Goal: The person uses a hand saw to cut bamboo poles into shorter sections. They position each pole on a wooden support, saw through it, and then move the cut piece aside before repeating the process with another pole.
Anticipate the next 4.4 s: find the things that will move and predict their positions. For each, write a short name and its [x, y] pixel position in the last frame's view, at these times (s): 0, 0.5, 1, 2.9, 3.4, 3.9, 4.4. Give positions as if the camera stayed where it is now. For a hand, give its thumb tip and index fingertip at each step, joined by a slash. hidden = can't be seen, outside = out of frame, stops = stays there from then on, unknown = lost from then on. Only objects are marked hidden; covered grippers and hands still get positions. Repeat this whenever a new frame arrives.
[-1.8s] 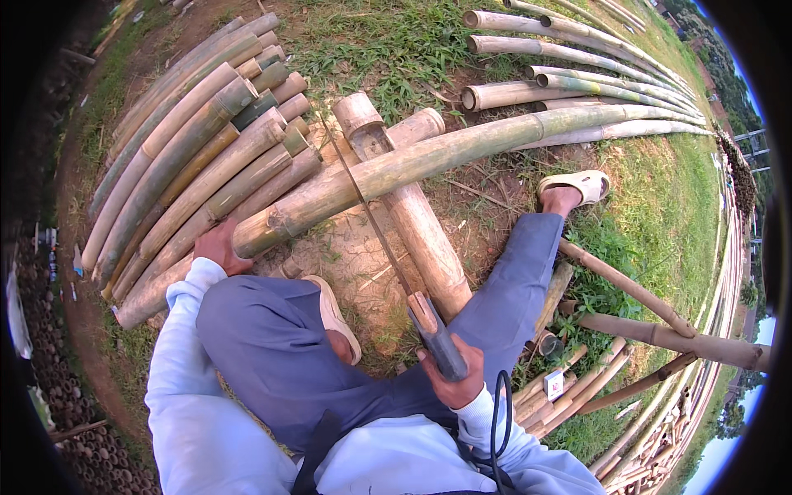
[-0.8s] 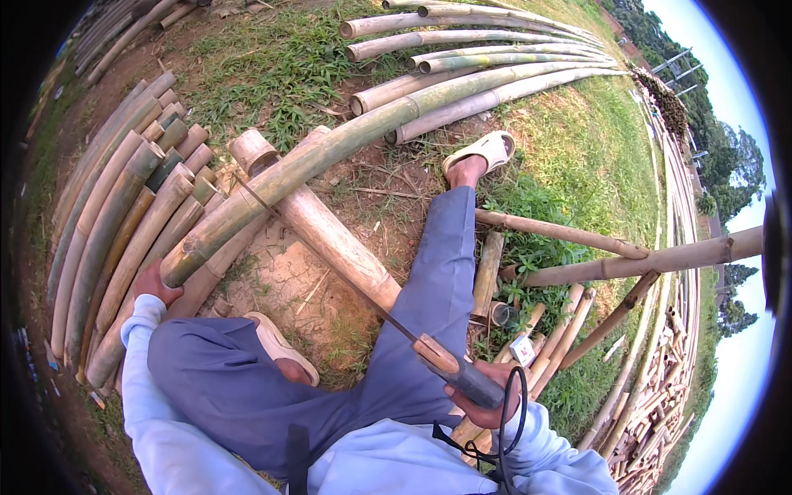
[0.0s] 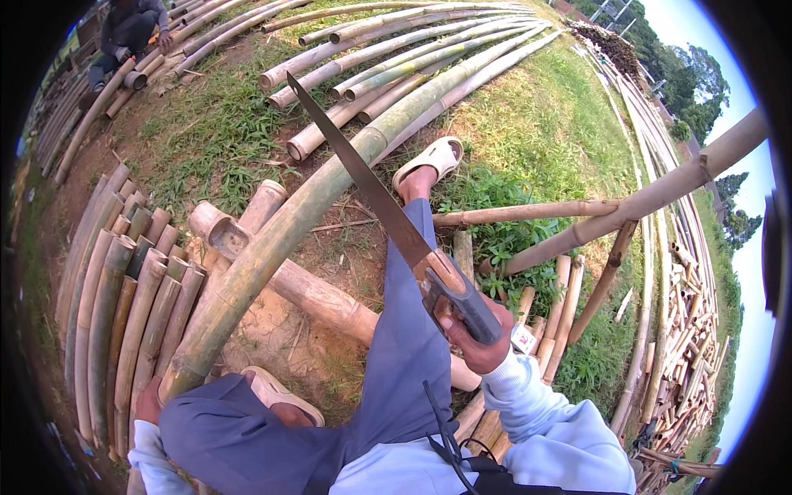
hand saw: [406, 238] [297, 294] [282, 332] [273, 331] [298, 347] [279, 336] [234, 303]
long green bamboo pole: [328, 183] [289, 229] [265, 257] [251, 260] [251, 254] stops
left hand: [172, 398]/[159, 378] [186, 390]/[174, 376] [201, 393]/[183, 386] [207, 396]/[183, 378] [202, 391]/[177, 366] stops
right hand: [442, 322]/[446, 306] [356, 357]/[354, 339] [334, 380]/[333, 369] [320, 377]/[321, 366] [342, 395]/[344, 383] [326, 384]/[325, 372] [277, 342]/[275, 331]

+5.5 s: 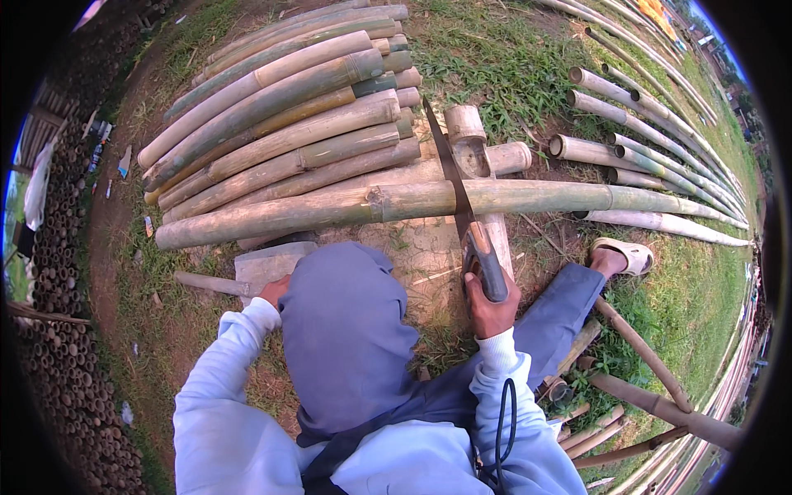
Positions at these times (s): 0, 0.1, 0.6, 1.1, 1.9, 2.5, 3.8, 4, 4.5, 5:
hand saw: [463, 208] [466, 210] [470, 220] [472, 248] [469, 270] [477, 308] [469, 243] [465, 222] [466, 213] [467, 202]
long green bamboo pole: [483, 196] [483, 196] [518, 199] [527, 199] [522, 195] [519, 197] [522, 195] [524, 196] [527, 197] [531, 197]
thin wooden measuring stick: [254, 291] [257, 287] [394, 295] stops
left hand: [301, 293]/[304, 279] [306, 277]/[307, 260] [323, 232]/[319, 193] [317, 230]/[313, 194] [314, 227]/[312, 187] [311, 231]/[311, 191] [314, 228]/[314, 188] stops
right hand: [471, 276]/[478, 265] [471, 276]/[477, 266] [466, 290]/[474, 281] [472, 321]/[477, 316] [466, 341]/[473, 330] [471, 371]/[478, 356] [468, 314]/[473, 307] [465, 288]/[470, 285] [464, 282]/[469, 277] [462, 270]/[468, 265]

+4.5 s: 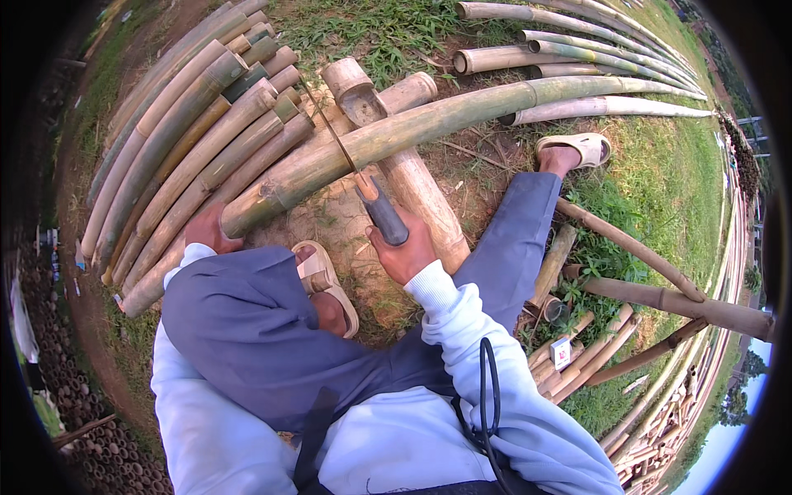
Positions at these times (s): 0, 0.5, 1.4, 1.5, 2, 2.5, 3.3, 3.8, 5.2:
hand saw: [354, 171] [351, 158] [378, 218] [361, 173] [362, 192] [355, 179] [380, 228] [383, 234] [480, 155]
long green bamboo pole: [418, 125] [423, 124] [413, 126] [422, 122] [391, 138] [414, 127] [413, 128] [416, 126] [507, 92]
short green bamboo section: hidden hidden hidden hidden hidden hidden hidden [248, 223] [136, 150]
left hand: [236, 243]/[222, 206] [237, 240]/[223, 205] [238, 247]/[224, 211] [240, 242]/[225, 208] [251, 249]/[234, 215] [323, 201]/[303, 149] [322, 193]/[306, 165] [321, 192]/[303, 165] [215, 85]/[207, 49]
right hand: [380, 241]/[385, 233] [374, 229]/[379, 221] [407, 289]/[410, 274] [383, 241]/[388, 231] [387, 268]/[396, 259] [368, 243]/[376, 232] [396, 289]/[400, 273] [401, 302]/[403, 291] [488, 261]/[492, 268]

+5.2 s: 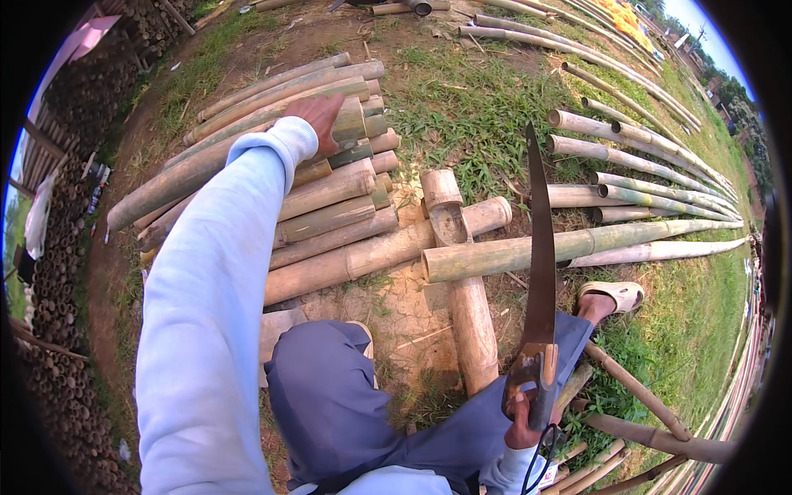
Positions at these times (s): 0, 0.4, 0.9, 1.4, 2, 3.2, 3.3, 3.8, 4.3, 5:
hand saw: [541, 303] [565, 297] [604, 321] [628, 399] [635, 411] [613, 325] [598, 313] [503, 229] [493, 214] [499, 229]
long green bamboo pole: [575, 244] [575, 244] [575, 244] [589, 249] [608, 245] [459, 248] [459, 248] [459, 248] [459, 248] [396, 259]
short green bamboo section: [223, 157] [230, 128] [238, 120] stops
thin wooden measuring stick: [200, 349] [200, 349] [200, 349] [200, 349] [200, 349] [200, 349] [268, 359] [263, 363] [200, 317] [196, 305]
left hand: [329, 147]/[332, 106] [317, 101]/[316, 92] [363, 169]/[380, 152] [477, 264]/[481, 224] [489, 273]/[491, 236] [219, 321]/[189, 313] [229, 334]/[200, 347] [220, 338]/[224, 346] [194, 287]/[195, 290] [207, 253]/[196, 287]
right hand: [520, 393]/[520, 398] [538, 394]/[538, 398] [569, 397]/[569, 401] [587, 433]/[586, 439] [592, 453]/[589, 459] [591, 398]/[590, 400] [578, 386]/[579, 387] [524, 284]/[524, 270] [530, 281]/[523, 257] [368, 282]/[348, 249]

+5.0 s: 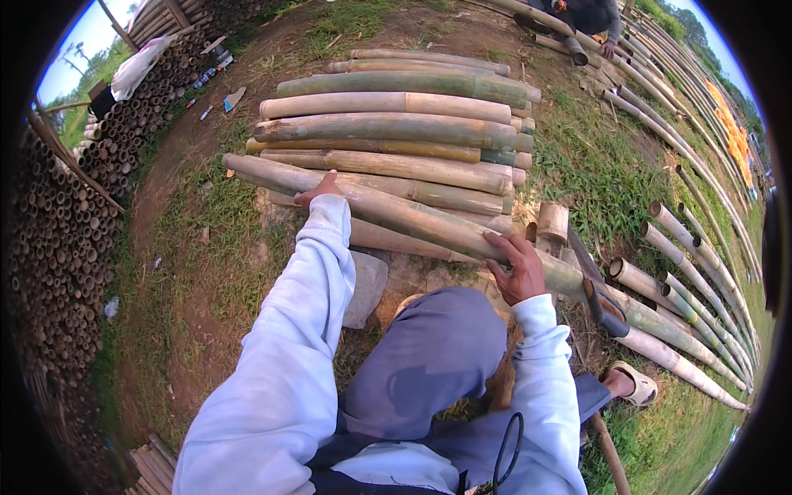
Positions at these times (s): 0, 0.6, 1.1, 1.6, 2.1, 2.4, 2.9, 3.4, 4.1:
hand saw: [590, 278] [590, 278] [590, 278] [589, 270] [554, 307] [513, 311] [491, 332] [490, 343] [514, 283]
long green bamboo pole: [520, 257] [555, 271] [552, 272] [562, 275] [576, 283] [569, 278] stops
thin wooden measuring stick: [365, 198] [426, 214] [409, 209] [419, 209] [407, 206] [403, 208] [402, 208] [409, 210] [416, 214]
left hand: [337, 169]/[303, 193] [419, 219]/[393, 177] [457, 259]/[469, 227] [461, 255]/[470, 223] [461, 256]/[469, 225] [463, 254]/[472, 225] [465, 254]/[470, 227] stops
right hand: [489, 265]/[491, 230] [488, 254]/[491, 230] [546, 283]/[575, 249] [592, 315]/[601, 302] [528, 363]/[535, 361] [480, 366]/[492, 365] [458, 386]/[472, 381] [460, 393]/[478, 377] [473, 353]/[483, 347]

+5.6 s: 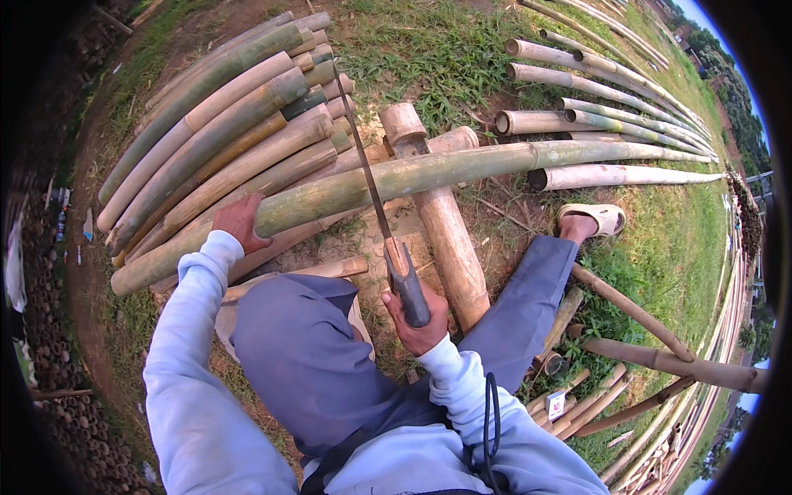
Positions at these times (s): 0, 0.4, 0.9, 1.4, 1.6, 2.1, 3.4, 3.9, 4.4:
hand saw: [384, 225] [404, 240] [408, 230] [401, 220] [411, 234] [417, 235] [423, 274] [436, 314] [441, 328]
long green bamboo pole: [439, 170] [438, 183] [443, 168] [439, 154] [440, 166] [443, 166] [445, 177] stops
left hand: [267, 241]/[259, 197] [275, 254]/[268, 211] [284, 233]/[276, 195] [278, 219]/[272, 182] [283, 225]/[278, 188] [280, 232]/[275, 191] [283, 245]/[275, 202] [281, 251]/[273, 208] [281, 251]/[272, 208]
right hand: [384, 296]/[392, 283] [408, 313]/[415, 299] [413, 313]/[421, 302] [406, 294]/[413, 283] [410, 302]/[417, 286] [424, 309]/[431, 293] [430, 351]/[435, 338] [442, 376]/[447, 360] [450, 394]/[454, 373]

